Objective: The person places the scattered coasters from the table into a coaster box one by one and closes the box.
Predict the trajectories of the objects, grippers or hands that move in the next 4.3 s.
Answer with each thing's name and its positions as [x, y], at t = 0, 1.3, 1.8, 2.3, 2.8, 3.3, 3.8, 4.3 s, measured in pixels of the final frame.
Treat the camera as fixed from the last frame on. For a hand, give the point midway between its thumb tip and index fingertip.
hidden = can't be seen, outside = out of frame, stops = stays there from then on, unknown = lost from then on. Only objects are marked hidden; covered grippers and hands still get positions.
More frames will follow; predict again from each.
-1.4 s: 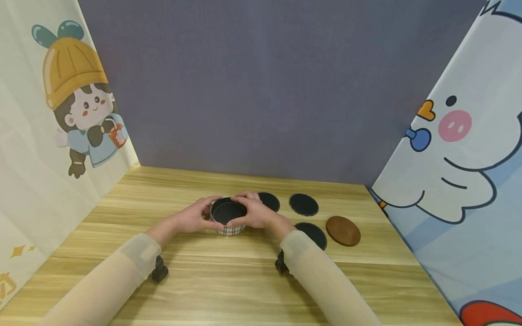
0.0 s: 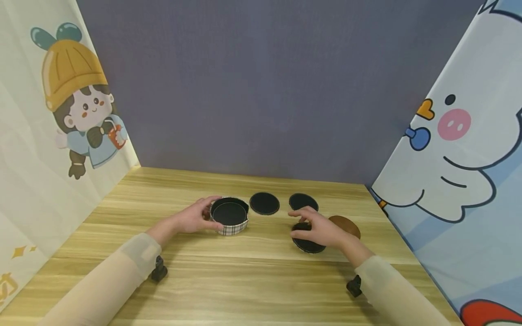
black round coaster: [308, 239] [309, 237] [302, 239] [290, 244] [286, 245] stops
right hand: [292, 226] [309, 242] [302, 244] [293, 248] [288, 247] stops

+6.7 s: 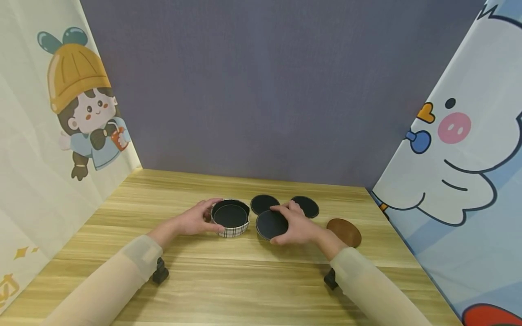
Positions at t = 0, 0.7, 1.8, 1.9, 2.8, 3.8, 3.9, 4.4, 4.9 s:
black round coaster: [273, 225] [259, 213] [236, 210] [234, 211] [229, 213] stops
right hand: [273, 226] [259, 215] [235, 209] [234, 210] [229, 213] [234, 215] [237, 215] [261, 221] [279, 224]

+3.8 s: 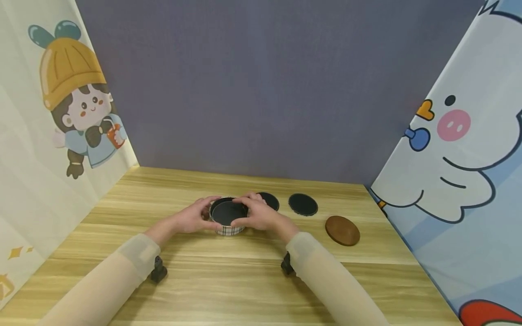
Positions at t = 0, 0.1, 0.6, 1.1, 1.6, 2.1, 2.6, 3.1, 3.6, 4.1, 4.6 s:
black round coaster: [303, 205] [303, 205] [303, 205] [303, 205] [303, 205] [303, 204] [303, 204] [301, 209] [299, 217] [292, 230] [286, 237]
right hand: [233, 213] [236, 213] [260, 219] [278, 222] [298, 212] [308, 203] [304, 207] [303, 214] [300, 223] [294, 237] [288, 245]

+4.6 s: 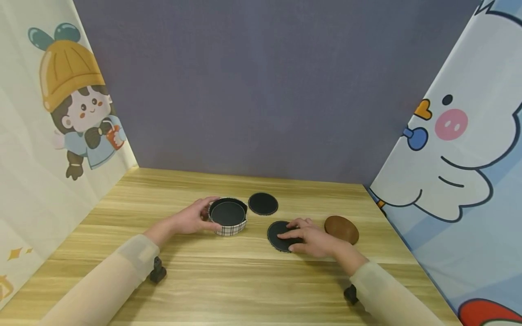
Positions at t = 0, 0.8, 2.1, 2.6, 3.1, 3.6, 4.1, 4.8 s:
black round coaster: [285, 236] [285, 236] [284, 237] [284, 237] [284, 237] [281, 230] [274, 224] [258, 215]
right hand: [287, 245] [286, 244] [283, 238] [283, 238] [282, 238] [279, 231] [272, 224] [256, 216]

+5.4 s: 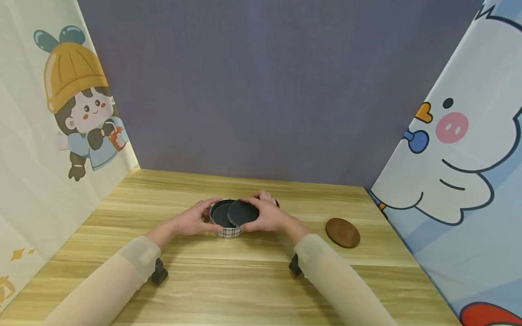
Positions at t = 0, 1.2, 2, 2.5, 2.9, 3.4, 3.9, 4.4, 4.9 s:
black round coaster: [244, 213] [229, 213] stops
black round coaster: [276, 204] [276, 204] [276, 204] [276, 204] [276, 204] [276, 204] [276, 204] [265, 204] [263, 204]
right hand: [242, 214] [227, 213] [227, 215] [229, 214] [244, 209] [265, 219] [278, 219] [273, 209] [266, 210]

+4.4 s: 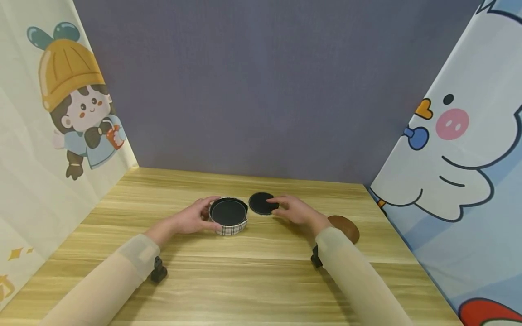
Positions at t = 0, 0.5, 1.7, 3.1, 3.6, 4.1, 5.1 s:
black round coaster: [263, 203] [263, 203] [272, 228] [273, 238] [272, 239] [273, 240] [278, 229]
right hand: [272, 207] [265, 208] [275, 237] [269, 240] [270, 242] [271, 243] [275, 231]

